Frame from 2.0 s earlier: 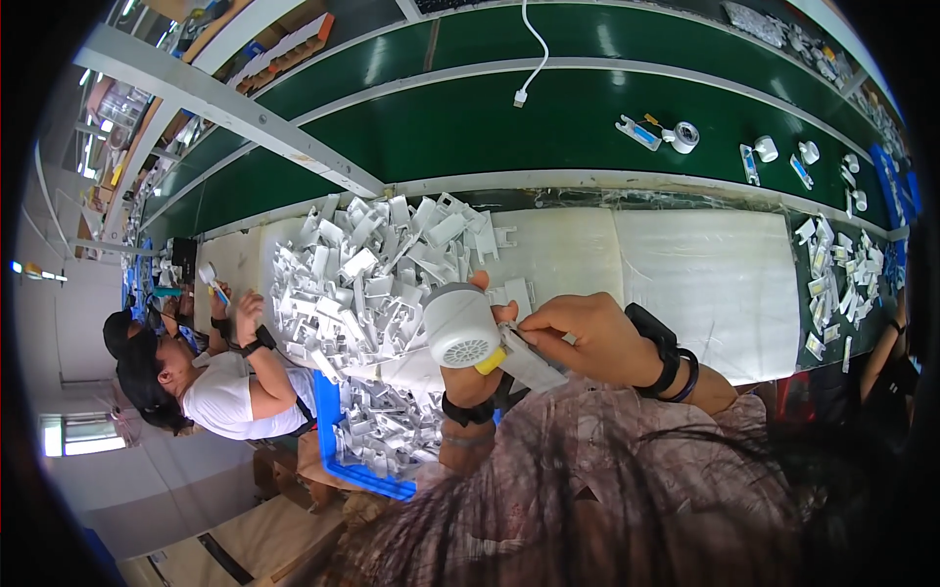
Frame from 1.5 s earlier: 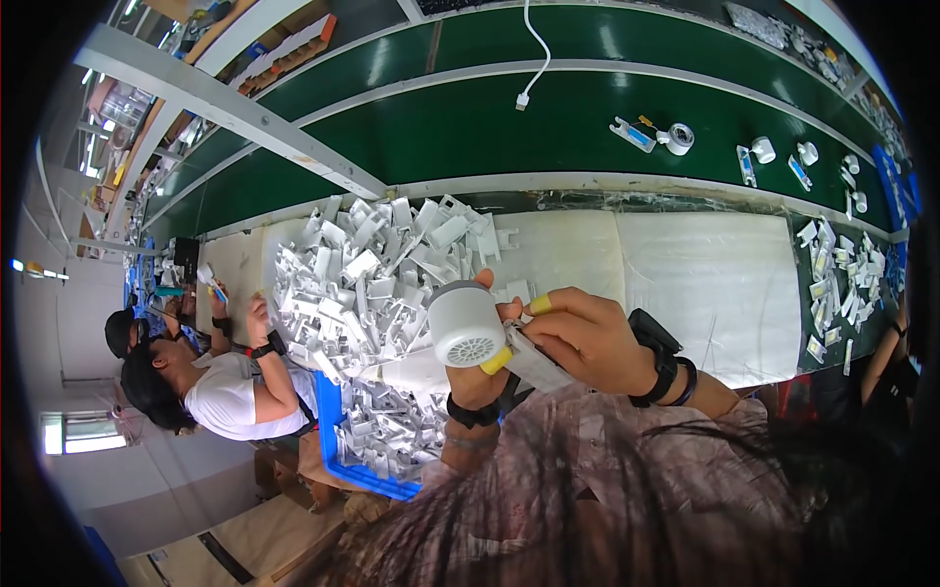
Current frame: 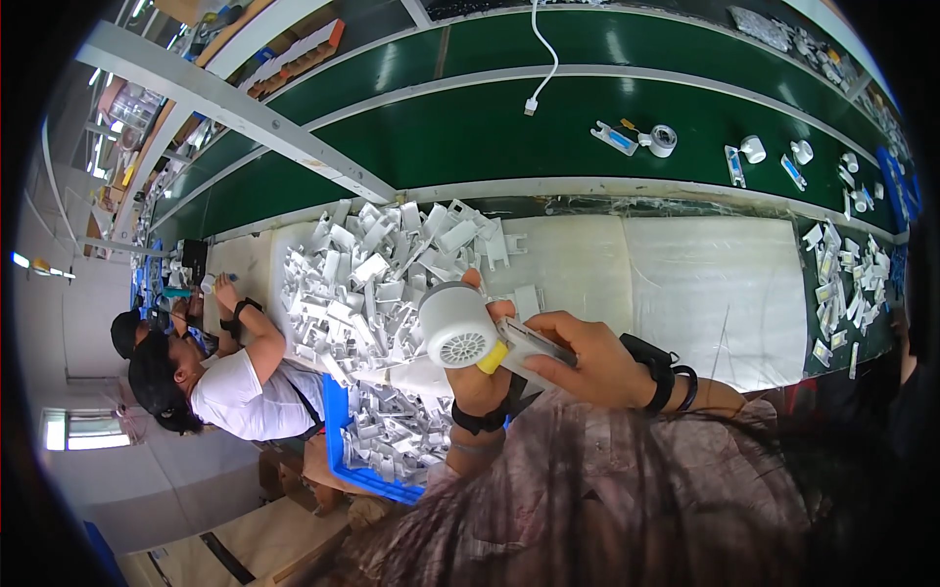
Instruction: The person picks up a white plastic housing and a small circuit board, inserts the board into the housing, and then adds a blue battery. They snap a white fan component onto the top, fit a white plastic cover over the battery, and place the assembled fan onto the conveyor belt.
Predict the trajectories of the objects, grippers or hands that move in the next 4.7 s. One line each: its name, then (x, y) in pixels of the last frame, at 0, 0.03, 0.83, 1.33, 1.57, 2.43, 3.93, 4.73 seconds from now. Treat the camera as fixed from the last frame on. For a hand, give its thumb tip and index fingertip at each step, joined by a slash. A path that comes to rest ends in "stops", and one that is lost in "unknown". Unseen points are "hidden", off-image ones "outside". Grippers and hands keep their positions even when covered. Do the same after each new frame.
white handheld fan with blue battery: (485, 336) (485, 336) (477, 331) (477, 335) (472, 336) (486, 310) (460, 123) (395, 161)
white plastic battery cover: (538, 342) (538, 343) (531, 348) (535, 350) (533, 349) (536, 327) hidden (393, 179)
white handheld fan with blue battery: (640, 139) (640, 139) (640, 139) (640, 139) (640, 139) (640, 139) (566, 128) (584, 259)
left hand: (460, 332)/(460, 285) (456, 333)/(458, 285) (474, 326)/(441, 282) (474, 331)/(442, 285) (459, 331)/(437, 286) (506, 315)/(493, 275) (471, 147)/(446, 130) (563, 250)/(546, 227)
right hand: (534, 366)/(532, 325) (533, 367)/(532, 326) (534, 398)/(529, 326) (538, 396)/(528, 337) (536, 384)/(524, 350) (538, 362)/(541, 340) (581, 131)/(579, 121) (576, 238)/(577, 231)

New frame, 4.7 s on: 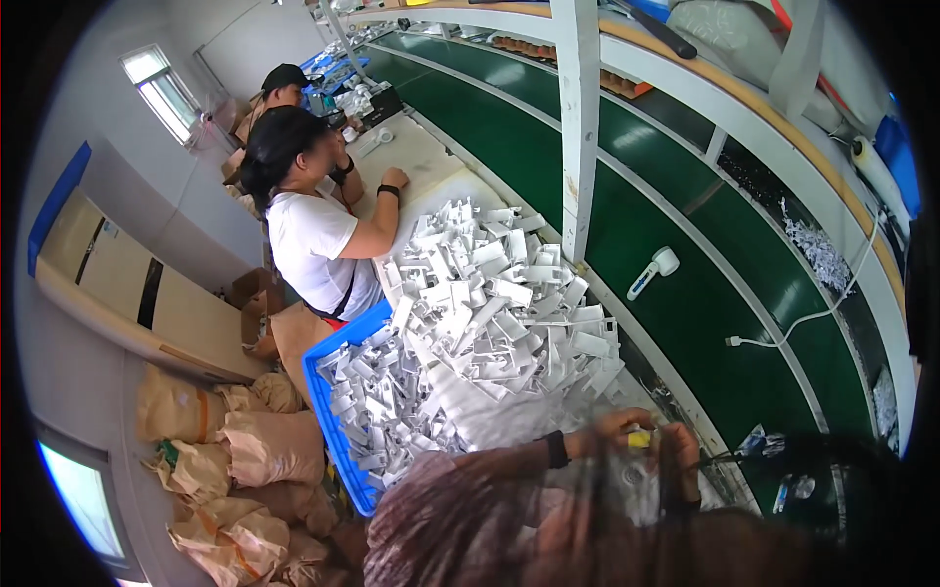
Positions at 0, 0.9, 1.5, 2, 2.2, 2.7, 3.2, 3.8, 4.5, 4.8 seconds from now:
white handheld fan with blue battery: (646, 458) (599, 505) (586, 486) (572, 471) (579, 480) (587, 490) (584, 492) (591, 492) (629, 448) (686, 359)
left hand: (639, 435)/(646, 409) (600, 491)/(620, 476) (594, 470)/(612, 455) (579, 472)/(599, 455) (577, 482)/(603, 459) (579, 491)/(605, 468) (584, 497)/(604, 472) (588, 490)/(611, 472) (595, 450)/(609, 436) (591, 451)/(604, 447)
right hand: (655, 438)/(660, 435) (610, 500)/(616, 495) (628, 487)/(635, 476) (596, 487)/(602, 481) (593, 495)/(599, 488) (595, 496)/(601, 491) (601, 496)/(605, 491) (600, 497)/(606, 492) (642, 443)/(645, 440) (697, 360)/(701, 358)

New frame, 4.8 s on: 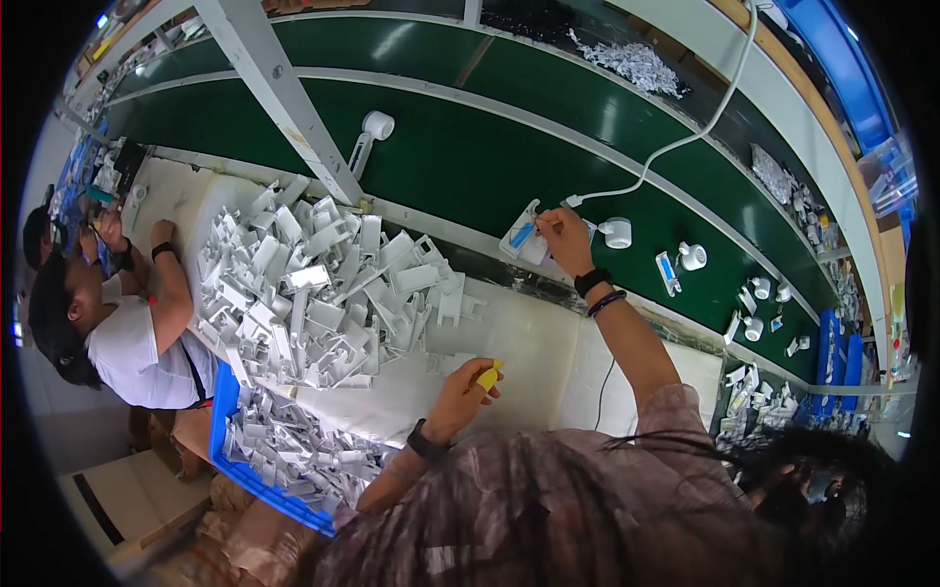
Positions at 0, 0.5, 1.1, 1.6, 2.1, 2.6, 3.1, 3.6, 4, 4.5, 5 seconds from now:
white handheld fan with blue battery: (526, 236) (500, 191) stops
white handheld fan with blue battery: (607, 233) (583, 236) (537, 397) (506, 447) (508, 471) (513, 478) (515, 481) (515, 484) (517, 487) (516, 443) (539, 258)
left hand: (488, 378)/(498, 364) (503, 371)/(511, 361) (526, 389)/(515, 343) (492, 398)/(507, 379) (501, 433)/(517, 404) (505, 441)/(524, 410) (503, 439)/(524, 412) (517, 443)/(525, 412) (521, 444)/(530, 418) (514, 409)/(521, 390) (489, 384)/(498, 367)
right hand: (541, 224)/(544, 219) (588, 235)/(588, 235) (544, 373)/(537, 360) (540, 407)/(543, 398) (531, 439)/(530, 435) (535, 437)/(535, 438) (534, 437)/(534, 439) (532, 438)/(533, 438) (537, 438)/(536, 437) (531, 410)/(532, 407) (547, 242)/(552, 239)

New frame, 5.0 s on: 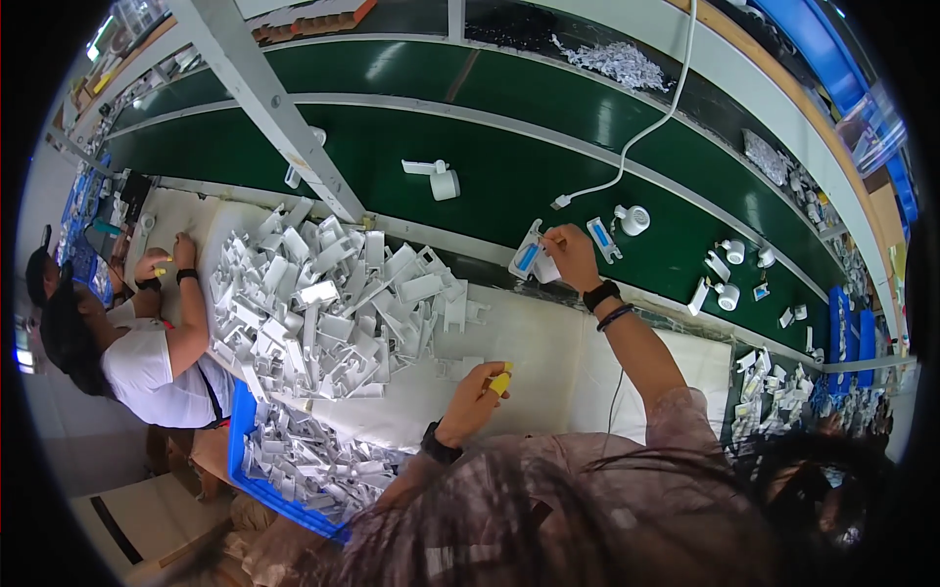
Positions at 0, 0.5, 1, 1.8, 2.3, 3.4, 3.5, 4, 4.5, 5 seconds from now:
white handheld fan with blue battery: (535, 258) (402, 176) stops
white handheld fan with blue battery: (618, 230) (604, 226) (601, 265) (553, 443) (516, 431) (558, 449) (558, 449) (558, 450) (554, 440) (547, 389)
left hand: (496, 384)/(505, 368) (510, 379)/(521, 362) (530, 369)/(530, 351) (539, 406)/(542, 378) (502, 411)/(516, 394) (529, 434)/(547, 406) (531, 435)/(549, 409) (540, 438)/(550, 411) (537, 430)/(545, 407) (524, 393)/(524, 364)
right hand: (544, 244)/(548, 241) (605, 227)/(603, 220) (610, 263)/(619, 269) (555, 409)/(556, 406) (537, 424)/(537, 409) (557, 434)/(563, 432) (558, 434)/(562, 432) (557, 433)/(560, 431) (556, 428)/(557, 426) (557, 381)/(560, 378)

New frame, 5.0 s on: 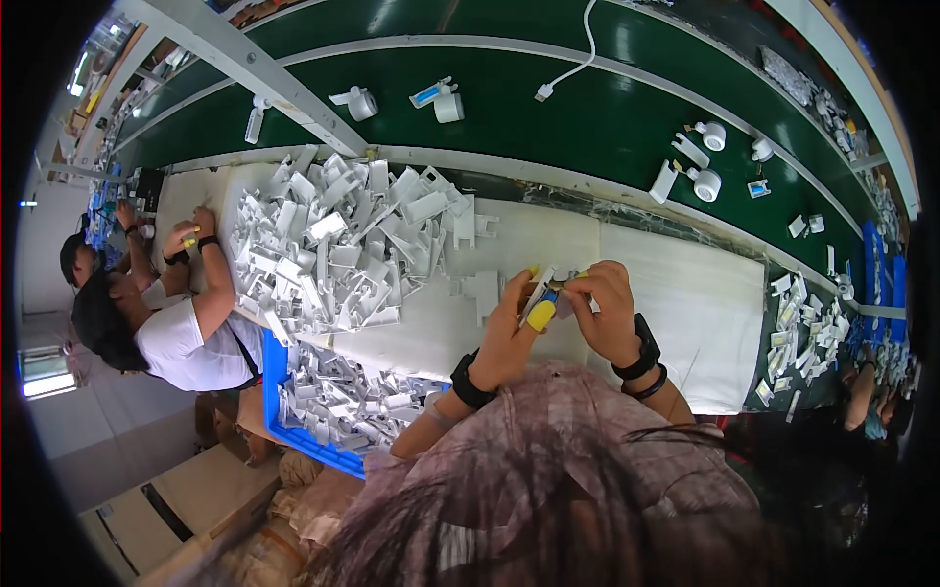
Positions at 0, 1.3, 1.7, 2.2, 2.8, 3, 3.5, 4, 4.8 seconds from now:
white handheld fan with blue battery: (551, 293) (509, 118) stops
white handheld fan with blue battery: (686, 182) (652, 187) (592, 312) (578, 361) (567, 320) (575, 323) (591, 357) (574, 341) (572, 323)
left hand: (537, 307)/(535, 276) (534, 300)/(546, 285) (565, 314)/(544, 261) (549, 354)/(556, 324) (553, 323)/(561, 306) (561, 318)/(568, 310) (566, 332)/(574, 324) (560, 344)/(566, 308) (564, 342)/(573, 305)
right hand: (570, 291)/(571, 287) (663, 192)/(660, 184) (594, 298)/(588, 284) (590, 350)/(584, 347) (583, 317)/(590, 315) (599, 315)/(602, 309) (611, 338)/(616, 330) (591, 347)/(595, 339) (582, 333)/(584, 325)

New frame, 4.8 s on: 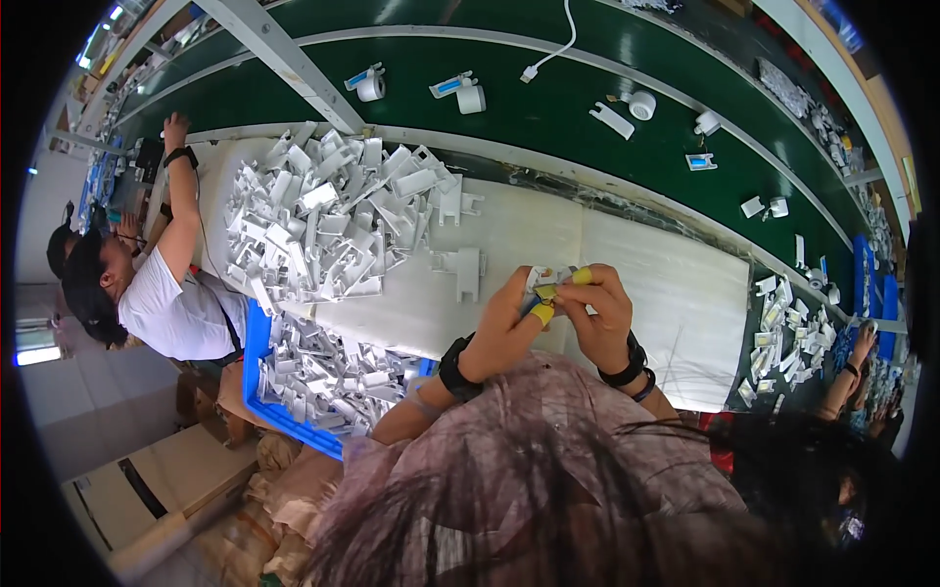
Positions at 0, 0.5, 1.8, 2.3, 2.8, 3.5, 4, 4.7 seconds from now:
white handheld fan with blue battery: (546, 288) (558, 292) (550, 284) (529, 157) (494, 84) stops
white handheld fan with blue battery: (626, 113) (626, 113) (626, 113) (626, 113) (583, 102) (551, 235) (555, 294) (520, 326)
left hand: (539, 310)/(549, 274) (548, 311)/(557, 279) (539, 296)/(552, 278) (501, 267)/(505, 246) (498, 269)/(507, 260) (555, 210)/(564, 214) (545, 300)/(545, 296) (508, 315)/(509, 285)
right hand: (558, 302)/(559, 292) (565, 300)/(568, 291) (558, 296)/(559, 288) (540, 159)/(543, 157) (570, 123)/(576, 111) (561, 257)/(549, 264) (548, 263)/(536, 252) (542, 318)/(529, 322)

